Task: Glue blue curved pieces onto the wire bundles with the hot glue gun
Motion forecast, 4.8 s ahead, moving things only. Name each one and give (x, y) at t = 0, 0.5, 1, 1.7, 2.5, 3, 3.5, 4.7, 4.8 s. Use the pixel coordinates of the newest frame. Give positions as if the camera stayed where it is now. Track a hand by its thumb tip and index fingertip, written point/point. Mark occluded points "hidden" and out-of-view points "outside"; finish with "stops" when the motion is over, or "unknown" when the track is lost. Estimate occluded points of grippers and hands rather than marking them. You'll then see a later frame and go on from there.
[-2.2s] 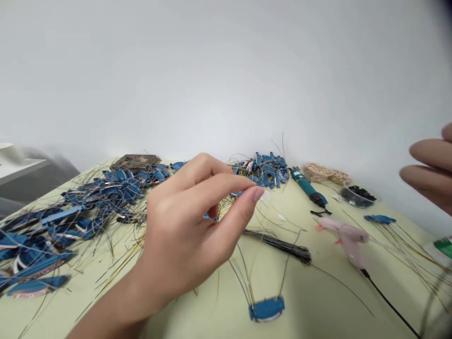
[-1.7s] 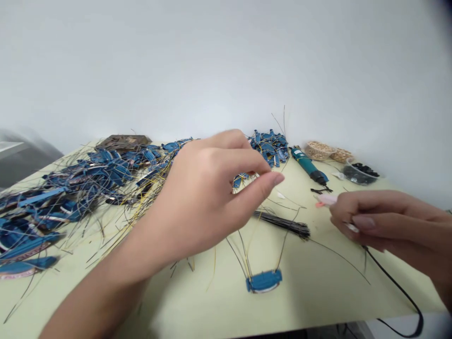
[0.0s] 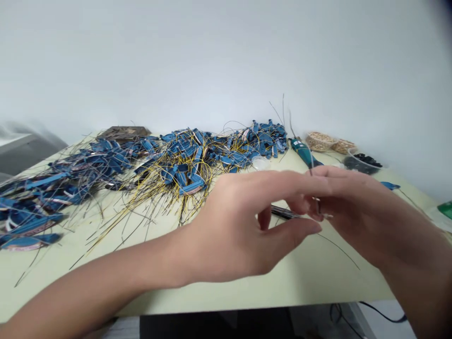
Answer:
blue curved piece with attached wires: (253, 262) (253, 262) (257, 265) (260, 264) (264, 265) (260, 275) (258, 277) (253, 276) (253, 276)
single thin black wire: (311, 169) (289, 225) (279, 226) (281, 231) (291, 230) (280, 241) (272, 238) (272, 233) (271, 233)
left hand: (308, 223)/(328, 205) (231, 285)/(239, 266) (235, 272)/(242, 263) (239, 273)/(248, 261) (235, 276)/(248, 259) (232, 297)/(248, 285) (234, 295)/(246, 284) (234, 293)/(244, 286) (234, 294)/(243, 288)
right hand: (310, 186)/(314, 207) (290, 250)/(294, 257) (280, 256)/(280, 262) (281, 251)/(281, 259) (293, 250)/(290, 259) (283, 264)/(282, 272) (277, 262)/(278, 269) (268, 244)/(271, 253) (267, 245)/(269, 255)

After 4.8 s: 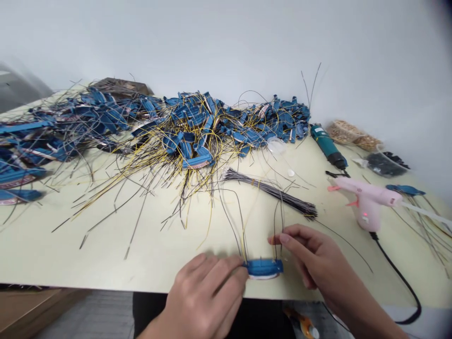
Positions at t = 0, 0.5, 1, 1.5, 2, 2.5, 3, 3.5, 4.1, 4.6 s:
left hand: (238, 283)/(249, 278) (239, 285)/(249, 284) (239, 285)/(247, 286) (238, 286)/(248, 285) (239, 285)/(249, 283) (240, 287)/(249, 283) (240, 296)/(248, 290) (242, 299)/(250, 292) stops
right hand: (278, 235)/(276, 245) (277, 244)/(282, 261) (275, 245)/(281, 261) (274, 248)/(278, 261) (278, 254)/(277, 259) (292, 276)/(292, 274) (288, 280)/(291, 282) (287, 277)/(287, 282) (284, 276)/(283, 282) (286, 278)/(284, 279)

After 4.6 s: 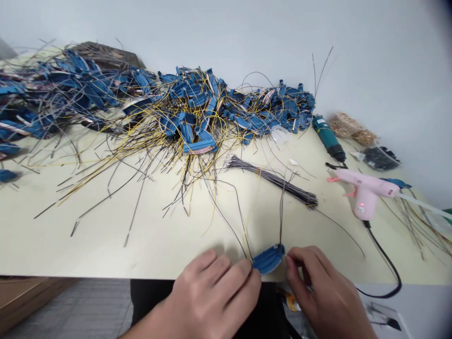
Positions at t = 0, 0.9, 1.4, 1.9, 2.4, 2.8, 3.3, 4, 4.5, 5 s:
blue curved piece with attached wires: (268, 260) (264, 257) (260, 254) (261, 253) (262, 252) (262, 252) (262, 253) (262, 251) (262, 252) (264, 254)
single thin black wire: (282, 211) (278, 207) (274, 204) (275, 204) (275, 204) (276, 204) (277, 205) (276, 204) (278, 212) (284, 215)
left hand: (251, 286)/(258, 277) (250, 284)/(258, 279) (251, 285)/(257, 278) (250, 276)/(255, 271) (248, 278)/(254, 272) (249, 274)/(254, 270) (249, 273)/(254, 270) (245, 276)/(253, 266) (241, 257)/(249, 237) (240, 258)/(249, 236)
right hand: (291, 262)/(287, 263) (283, 255)/(279, 262) (283, 254)/(277, 261) (278, 247)/(271, 244) (274, 246)/(272, 249) (274, 246)/(271, 249) (274, 248)/(271, 249) (282, 249)/(279, 253) (286, 250)/(279, 255) (288, 255)/(282, 261)

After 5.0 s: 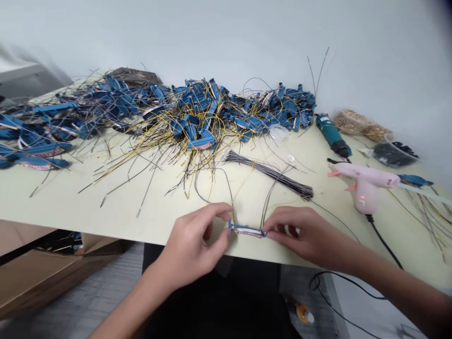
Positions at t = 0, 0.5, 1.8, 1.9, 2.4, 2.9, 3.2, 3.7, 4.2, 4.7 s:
blue curved piece with attached wires: (247, 231) (245, 230) (243, 231) (244, 231) (248, 234) (247, 233) (248, 233) (247, 231) (250, 213) (257, 210)
single thin black wire: (268, 198) (268, 197) (267, 197) (269, 198) (276, 200) (278, 201) (278, 201) (277, 199) (261, 186) hidden
left hand: (225, 231)/(233, 213) (223, 234)/(235, 218) (247, 250)/(254, 240) (249, 251)/(254, 241) (251, 256)/(254, 246) (252, 253)/(252, 243) (253, 250)/(251, 247) (251, 245)/(251, 246) (243, 208)/(250, 216) (252, 199)/(265, 211)
right hand: (272, 235)/(266, 240) (269, 237)/(267, 244) (265, 239)/(266, 247) (264, 238)/(266, 247) (259, 236)/(270, 258) (257, 239)/(264, 257) (258, 242)/(263, 259) (262, 240)/(264, 254) (275, 218)/(264, 211) (280, 210)/(264, 200)

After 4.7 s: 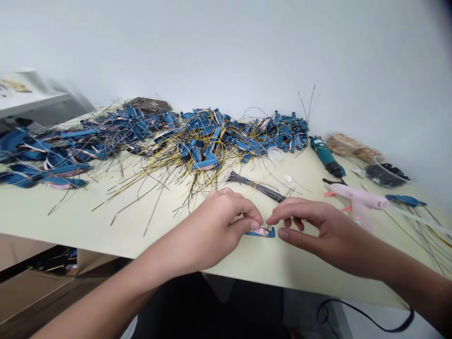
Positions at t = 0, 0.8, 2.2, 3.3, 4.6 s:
blue curved piece with attached wires: (258, 231) (262, 236) (267, 246) (262, 249) (275, 276)
left hand: (253, 220)/(266, 232) (260, 224)/(270, 236) (258, 235)/(272, 247) (254, 231)/(270, 247) (266, 255)/(283, 274)
right hand: (279, 231)/(265, 221) (285, 246)/(278, 237) (281, 238)/(286, 251) (285, 250)/(279, 257) (294, 276)/(303, 290)

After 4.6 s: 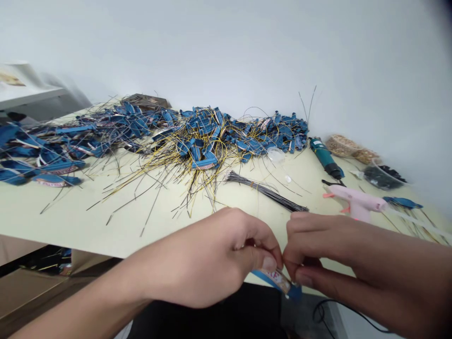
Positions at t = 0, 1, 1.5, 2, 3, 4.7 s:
blue curved piece with attached wires: (276, 281) (279, 286) (283, 285) (288, 294) (288, 320) (286, 232)
single thin black wire: hidden (299, 242) (311, 253) (317, 261) hidden (318, 196)
left hand: (267, 259)/(284, 278) (269, 262)/(288, 283) (277, 265)/(294, 287) (276, 268)/(298, 294) (272, 284)/(303, 316) (285, 258)/(291, 250)

